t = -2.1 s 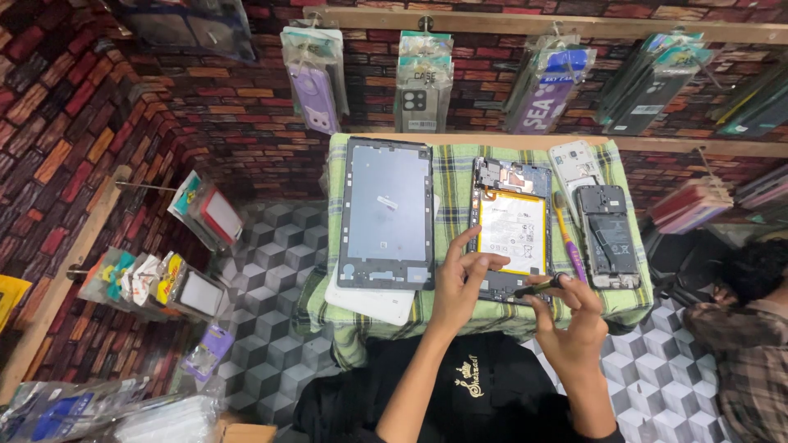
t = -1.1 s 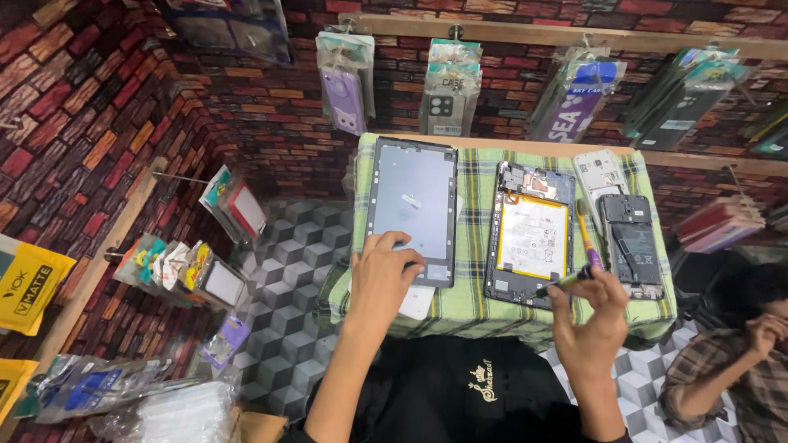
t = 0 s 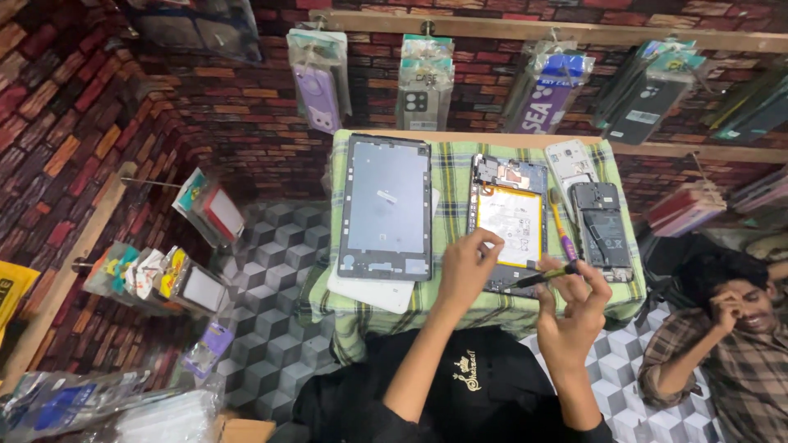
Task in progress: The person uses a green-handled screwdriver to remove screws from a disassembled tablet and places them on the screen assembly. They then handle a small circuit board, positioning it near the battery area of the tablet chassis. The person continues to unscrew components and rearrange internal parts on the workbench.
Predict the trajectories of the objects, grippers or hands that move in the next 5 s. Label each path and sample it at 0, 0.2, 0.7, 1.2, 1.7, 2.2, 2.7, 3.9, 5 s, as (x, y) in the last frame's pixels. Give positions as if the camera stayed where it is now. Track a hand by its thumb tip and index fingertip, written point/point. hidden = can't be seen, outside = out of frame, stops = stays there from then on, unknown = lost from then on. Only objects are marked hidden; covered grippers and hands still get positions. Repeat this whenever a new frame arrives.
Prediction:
green and black screwdriver: (543, 277) (545, 276) (541, 273) (543, 277) (596, 282) (590, 281) (585, 281) (586, 285) (598, 292)
left hand: (499, 247)/(496, 242) (490, 244)/(480, 232) (489, 245)/(475, 223) (494, 252)/(480, 224) (507, 263)/(497, 231) (517, 274)/(512, 239) (519, 276)/(514, 241) (516, 272)/(516, 245) (513, 272)/(514, 235)
right hand: (537, 283)/(578, 264) (534, 283)/(578, 269) (528, 284)/(566, 264) (523, 288)/(565, 269) (566, 278)/(634, 286) (564, 275)/(625, 285) (560, 278)/(622, 282) (570, 284)/(633, 289) (577, 290)/(637, 298)

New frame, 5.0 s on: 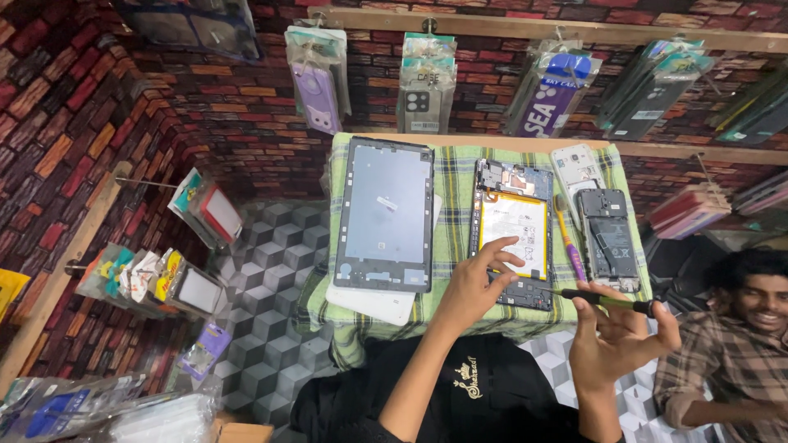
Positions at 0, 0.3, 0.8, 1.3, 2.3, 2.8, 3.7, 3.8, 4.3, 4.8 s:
green and black screwdriver: (603, 299) (600, 295) (589, 291) (584, 290) (581, 282) (579, 282) (580, 283) (577, 281) (579, 278) (585, 284)
left hand: (515, 277)/(518, 239) (517, 276)/(518, 240) (514, 277)/(515, 239) (515, 275)/(516, 241) (515, 275)/(517, 246) (454, 261)/(459, 245) (412, 255)/(411, 251) (414, 255)/(409, 249) (439, 263)/(436, 258) (525, 270)/(514, 260)
right hand: (582, 296)/(643, 306) (583, 296)/(642, 293) (573, 295)/(623, 284) (566, 292)/(615, 285) (566, 282)/(615, 270) (573, 288)/(613, 276) (575, 283)/(610, 277) (568, 286)/(608, 279) (570, 284)/(611, 276) (567, 282)/(619, 280)

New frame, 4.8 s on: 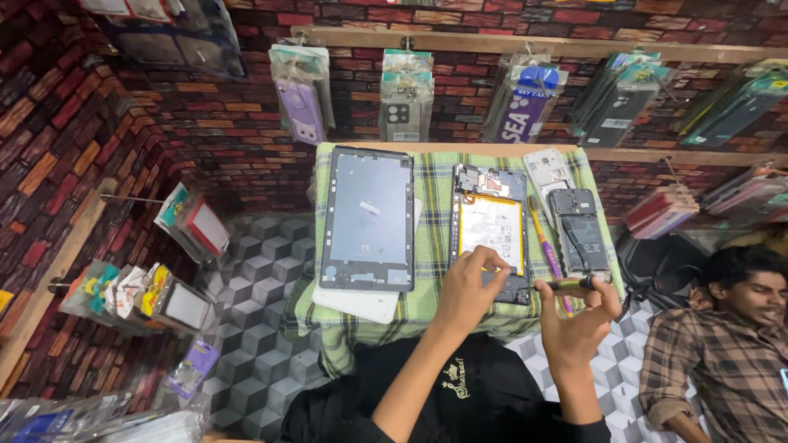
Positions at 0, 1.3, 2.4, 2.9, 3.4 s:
green and black screwdriver: (561, 283) (560, 297) (553, 296) (597, 306) (627, 324)
left hand: (505, 272)/(494, 263) (483, 272)/(471, 260) (476, 268)/(466, 247) (558, 416)/(560, 407) (551, 441)/(557, 429)
right hand: (545, 283)/(592, 278) (536, 292)/(596, 307) (532, 290)/(593, 305) (571, 304)/(646, 321) (607, 315)/(691, 338)

